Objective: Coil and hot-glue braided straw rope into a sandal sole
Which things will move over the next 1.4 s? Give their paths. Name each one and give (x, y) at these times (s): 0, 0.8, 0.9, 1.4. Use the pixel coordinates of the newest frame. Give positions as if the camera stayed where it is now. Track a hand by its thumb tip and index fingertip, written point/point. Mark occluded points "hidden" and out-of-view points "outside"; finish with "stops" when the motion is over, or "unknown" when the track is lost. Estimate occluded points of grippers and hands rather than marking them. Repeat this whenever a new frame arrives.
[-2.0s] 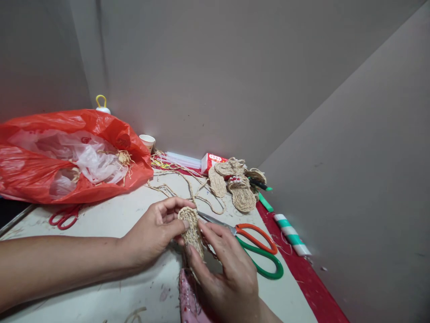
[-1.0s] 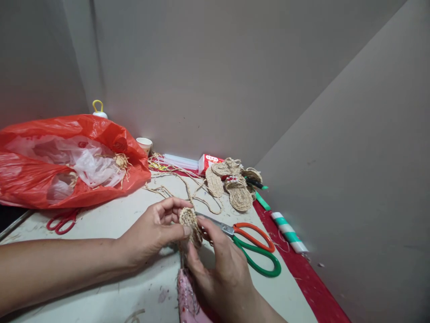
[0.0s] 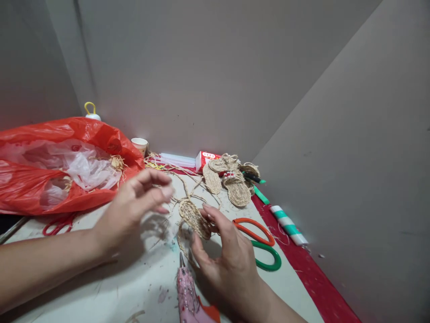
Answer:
coiled straw rope sole with trailing braid: (194, 219) (183, 226) (183, 227) (182, 232)
left hand: (173, 193)/(170, 185) (193, 234)/(188, 232) (192, 235)/(188, 233) (194, 225)/(187, 234)
right hand: (201, 234)/(204, 208) (201, 236)/(192, 221) (200, 234)/(190, 224) (197, 235)/(183, 228)

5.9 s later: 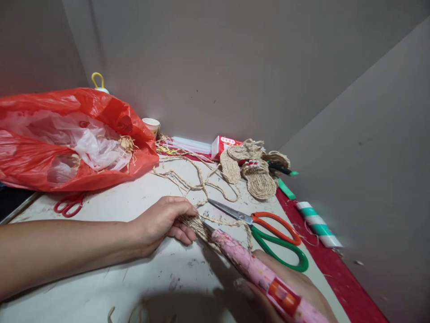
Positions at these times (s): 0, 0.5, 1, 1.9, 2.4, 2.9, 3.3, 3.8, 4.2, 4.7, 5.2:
coiled straw rope sole with trailing braid: (198, 226) (197, 217) (203, 238) (199, 249) (199, 251) (197, 251) (194, 249) (197, 246) (205, 234) (229, 227) (216, 235)
left hand: (197, 214)/(193, 217) (195, 204)/(191, 207) (205, 220)/(199, 225) (204, 235)/(200, 243) (203, 237)/(198, 245) (199, 238)/(198, 251) (198, 237)/(195, 249) (202, 226)/(194, 234) (198, 202)/(199, 203) (216, 221)/(220, 210) (230, 272)/(228, 234)

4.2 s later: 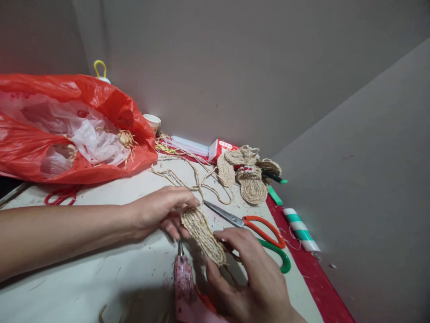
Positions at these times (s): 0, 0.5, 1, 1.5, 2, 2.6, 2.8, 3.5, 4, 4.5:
coiled straw rope sole with trailing braid: (202, 235) (227, 229) (215, 237) (209, 233) (224, 216) (225, 209) (221, 214) (219, 205) (219, 216) (199, 283)
left hand: (198, 203)/(197, 204) (218, 224)/(219, 213) (229, 273)/(226, 236) (225, 266)/(220, 238) (217, 283)/(222, 220) (181, 234)/(174, 213) (176, 236)/(170, 223) (162, 236)/(161, 219) (157, 240)/(157, 217) unknown
right hand: (213, 252)/(214, 238) (234, 246)/(239, 232) (224, 257)/(230, 241) (214, 252)/(222, 233) (229, 239)/(231, 221) (231, 234)/(238, 218) (225, 235)/(231, 218) (220, 225)/(227, 208) (224, 242)/(229, 222) (210, 297)/(218, 281)

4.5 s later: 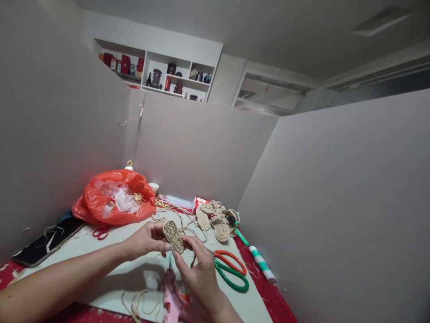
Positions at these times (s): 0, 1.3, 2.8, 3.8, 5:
coiled straw rope sole with trailing braid: (173, 237) (165, 233) (169, 233) (166, 234) (163, 240)
left hand: (174, 251)/(177, 243) (164, 241)/(169, 239) (164, 238)/(162, 233) (167, 233)/(161, 233) (167, 240)/(166, 242)
right hand: (179, 252)/(180, 239) (171, 230)/(169, 234) (170, 233)/(174, 239) (168, 232)/(172, 240) (165, 238)/(168, 243)

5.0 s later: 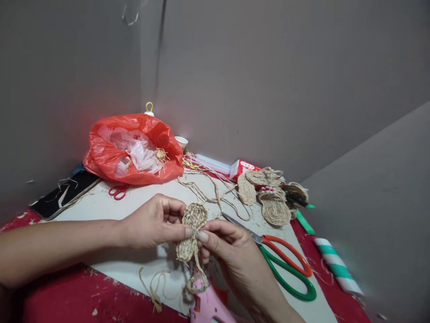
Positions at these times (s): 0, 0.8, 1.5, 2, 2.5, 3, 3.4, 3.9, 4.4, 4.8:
coiled straw rope sole with trailing braid: (191, 231) (193, 212) (189, 226) (190, 235) (193, 232) (191, 239) (191, 240) (203, 225) (196, 229) (193, 225)
left hand: (198, 236)/(195, 232) (197, 216)/(193, 213) (195, 222)/(190, 216) (193, 228)/(190, 221) (190, 246)/(199, 223) (182, 247)/(190, 231) (182, 247)/(191, 236) (195, 239)/(199, 210) (196, 233)/(190, 233) (197, 231)/(192, 230)
right hand: (196, 233)/(199, 234) (195, 236)/(207, 214) (194, 241)/(191, 223) (195, 244)/(198, 230) (198, 244)/(200, 229) (194, 248)/(196, 233) (195, 249)/(196, 235) (207, 237)/(212, 226) (199, 238)/(205, 227) (199, 237)/(200, 225)

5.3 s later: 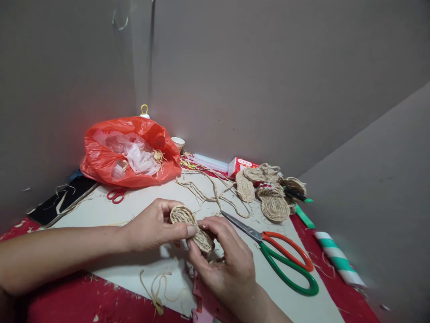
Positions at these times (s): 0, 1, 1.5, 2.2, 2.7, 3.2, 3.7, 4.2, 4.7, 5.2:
coiled straw rope sole with trailing braid: (192, 229) (219, 207) (194, 218) (192, 235) (179, 211) (171, 215) (175, 221) (178, 216) (177, 196) (178, 200)
left hand: (200, 233)/(190, 235) (183, 188)/(175, 205) (191, 237)/(197, 187) (181, 263)/(205, 203) (170, 212)/(192, 185) (166, 210)/(183, 202) (168, 218)/(185, 209) (172, 216)/(188, 204) (176, 193)/(179, 190) (175, 199)/(181, 193)
right hand: (196, 238)/(197, 228) (224, 217)/(228, 206) (201, 227)/(202, 216) (194, 253)/(209, 236) (244, 243)/(254, 226) (223, 227)/(212, 224) (222, 223)/(213, 234) (242, 216)/(233, 237) (265, 243)/(271, 261) outside/(209, 282)

